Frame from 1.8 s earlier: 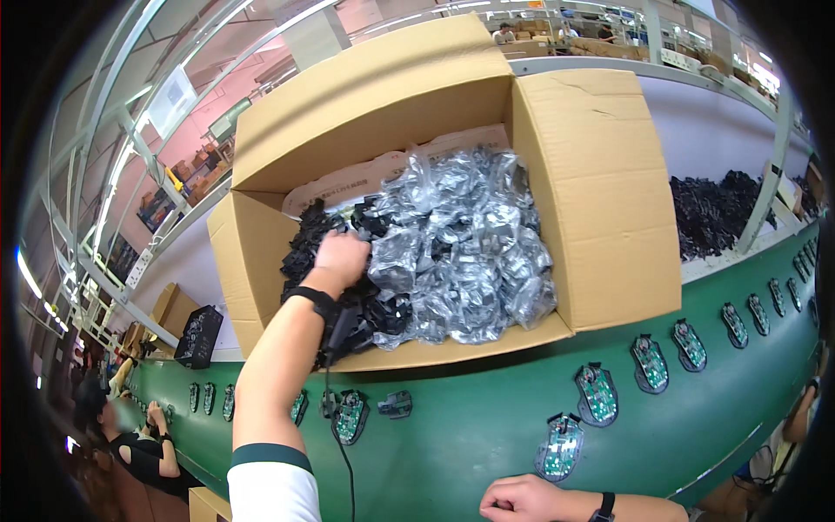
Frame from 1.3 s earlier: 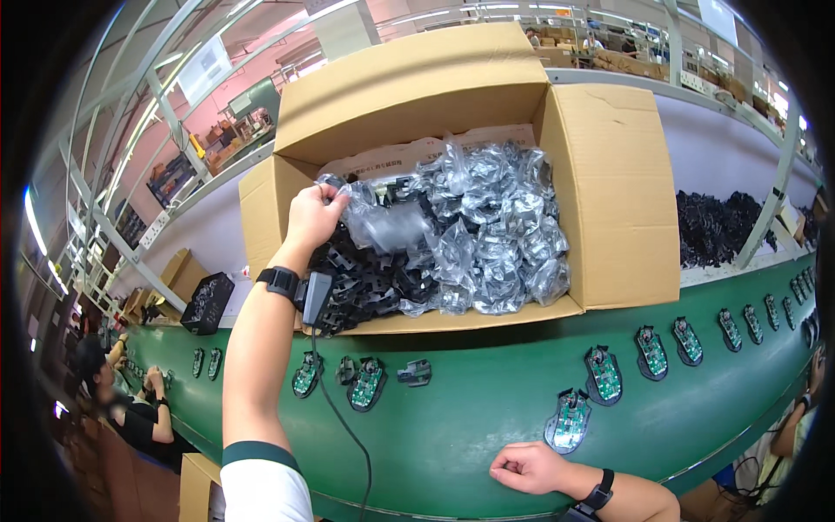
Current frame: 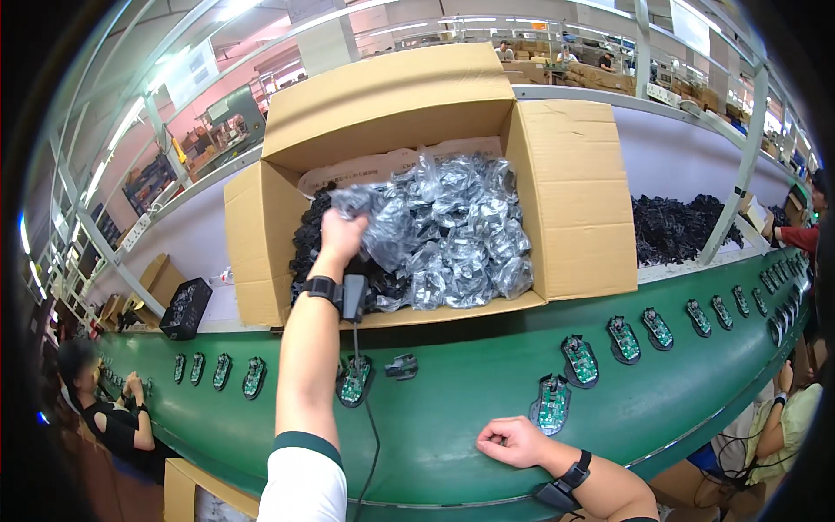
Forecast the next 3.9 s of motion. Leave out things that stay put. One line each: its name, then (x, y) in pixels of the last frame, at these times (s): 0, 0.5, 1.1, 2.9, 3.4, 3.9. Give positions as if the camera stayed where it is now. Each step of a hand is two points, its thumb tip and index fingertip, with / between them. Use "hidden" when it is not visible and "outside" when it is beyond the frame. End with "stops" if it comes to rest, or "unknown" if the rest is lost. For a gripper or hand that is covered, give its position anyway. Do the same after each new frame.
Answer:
bunch of bagged black plastic parts: (378, 224) (337, 273) (287, 439) (229, 441) stops
clear plastic bag wad: hidden hidden hidden (429, 272) (426, 275) (391, 271)
left hand: (366, 216)/(360, 210) (334, 262)/(331, 243) (277, 439)/(279, 425) (391, 289)/(388, 273) (374, 288)/(370, 264) (304, 447)/(287, 418)
right hand: (480, 446)/(481, 443) (486, 440)/(488, 436) (445, 460)/(443, 446) (436, 267)/(440, 265) (438, 293)/(425, 269) (386, 270)/(376, 237)

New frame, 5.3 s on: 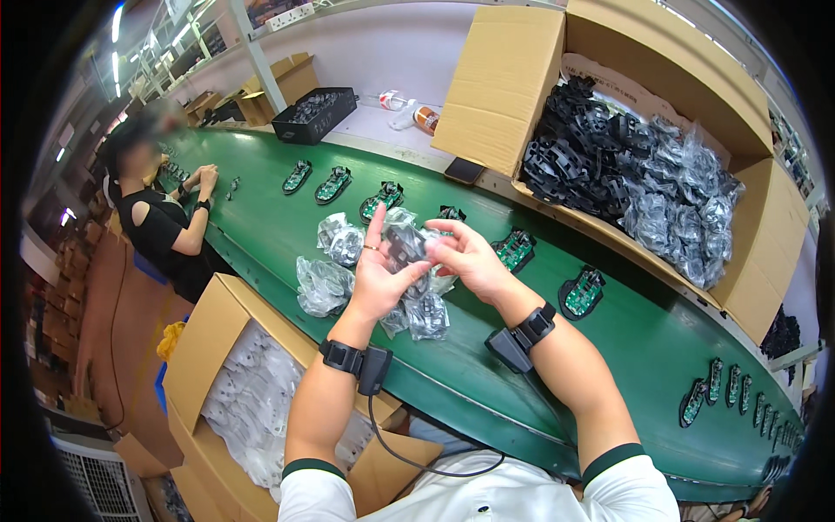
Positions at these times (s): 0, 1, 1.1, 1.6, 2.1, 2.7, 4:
clear plastic bag wad: (406, 240) (382, 217) (353, 197) (428, 316) (374, 259) (387, 268) (418, 313)
black plastic part in clear bag: hidden (432, 272) (437, 273) (465, 247) (410, 240) hidden hidden
black plastic part in clear bag: (427, 316) (427, 316) (427, 316) (427, 316) (427, 316) (461, 267) (487, 258)
left hand: (423, 259)/(384, 206) (348, 196)/(346, 198) (318, 195)/(313, 188) (454, 263)/(453, 249) (392, 221)/(381, 221) (383, 221)/(378, 194) (460, 284)/(460, 235)
right hand: (432, 236)/(428, 244) (456, 287)/(444, 268) (457, 286)/(449, 271) (484, 229)/(478, 234) (468, 284)/(475, 272) (471, 272)/(473, 283) (486, 268)/(480, 269)

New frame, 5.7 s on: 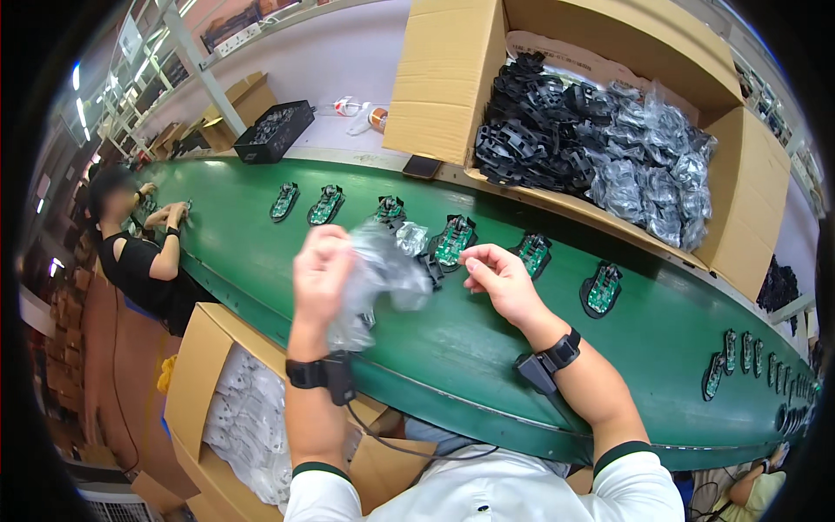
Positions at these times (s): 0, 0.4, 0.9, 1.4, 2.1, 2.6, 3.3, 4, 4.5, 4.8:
clear plastic bag wad: (359, 281) (355, 272) (371, 279) (382, 278) (385, 286) (421, 332) (384, 309) (363, 314) (362, 316) (336, 288)
black plastic part in clear bag: (411, 239) (411, 239) (389, 234) (423, 267) (456, 341) stops
black plastic part in clear bag: hidden hidden hidden hidden (443, 273) (476, 291) (447, 280) (428, 263) (442, 281) (420, 302)
left hand: (362, 255)/(367, 256) (340, 242)/(332, 248) (367, 251)/(357, 260) (369, 247)/(359, 265) (378, 249)/(368, 263) (458, 331)/(469, 277) (426, 275)/(389, 270) (403, 295)/(382, 289) (402, 285)/(382, 286) (353, 243)/(349, 242)
right hand: (468, 261)/(462, 258) (428, 287)/(424, 275) (414, 232)/(411, 225) (444, 255)/(439, 250) (465, 256)/(463, 253) (495, 250)/(513, 245) (451, 251)/(442, 242) (457, 241)/(453, 238) (434, 240)/(438, 235) (399, 154)/(400, 156)

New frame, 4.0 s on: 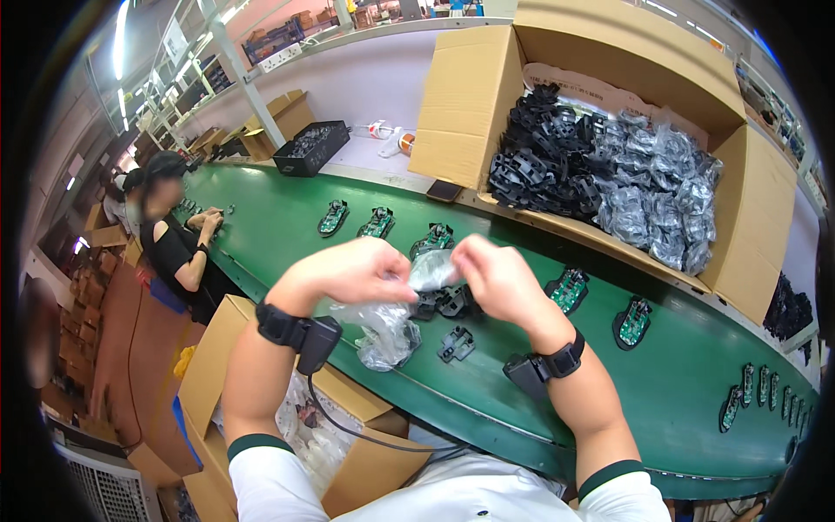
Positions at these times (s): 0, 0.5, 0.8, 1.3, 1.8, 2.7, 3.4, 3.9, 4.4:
clear plastic bag wad: (372, 313) (373, 318) (351, 289) (395, 307) (405, 326) (519, 216) (597, 254) (617, 262) (504, 294)
black plastic part in clear bag: (434, 274) (447, 292) (426, 309) hidden hidden hidden hidden hidden hidden
black plastic part in clear bag: (389, 345) (389, 345) (389, 345) (389, 345) (389, 345) (389, 345) (389, 345) (417, 359) (461, 284)
left hand: (409, 299)/(392, 294) (410, 293)/(393, 293) (370, 252)/(367, 251) (399, 239)/(398, 238) (399, 301)/(406, 290) (514, 209)/(517, 186) (578, 265)/(581, 265) (416, 360)/(421, 312) (460, 295)/(448, 291)
right hand: (461, 256)/(458, 253) (440, 253)/(445, 250) (408, 176)/(411, 177) (419, 313)/(430, 265) (426, 287)/(423, 280) (543, 279)/(538, 207) (634, 242)/(603, 237) (644, 246)/(610, 249) (483, 288)/(486, 264)

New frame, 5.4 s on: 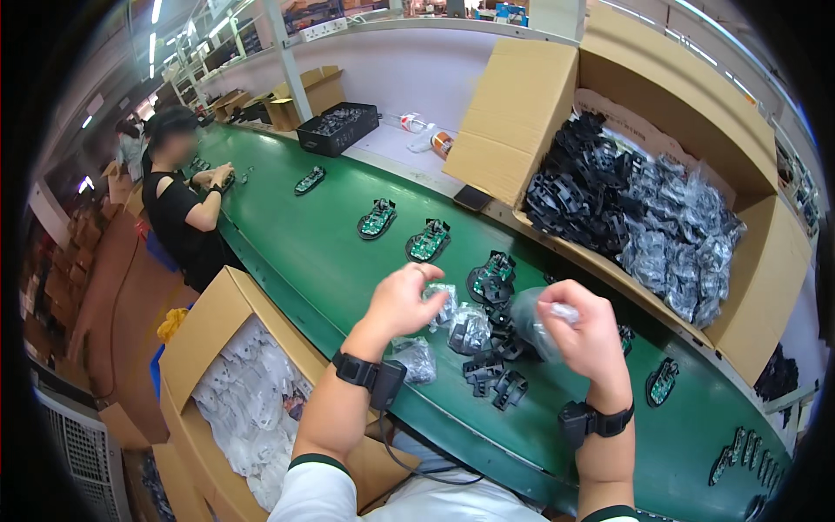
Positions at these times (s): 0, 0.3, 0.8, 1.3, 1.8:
clear plastic bag wad: (558, 316) (576, 321) (523, 339) (531, 327) (540, 323)
black plastic part in clear bag: (470, 331) (481, 330) (476, 296) (503, 300) (496, 311)
left hand: (445, 301)/(439, 273) (466, 346)/(478, 316) (459, 279)/(461, 282) (471, 291)/(478, 293) (474, 315)/(472, 305)
right hand: (546, 307)/(547, 305) (553, 317)/(549, 314) (500, 329)/(506, 298) (513, 318)/(516, 319) (516, 317)/(522, 309)

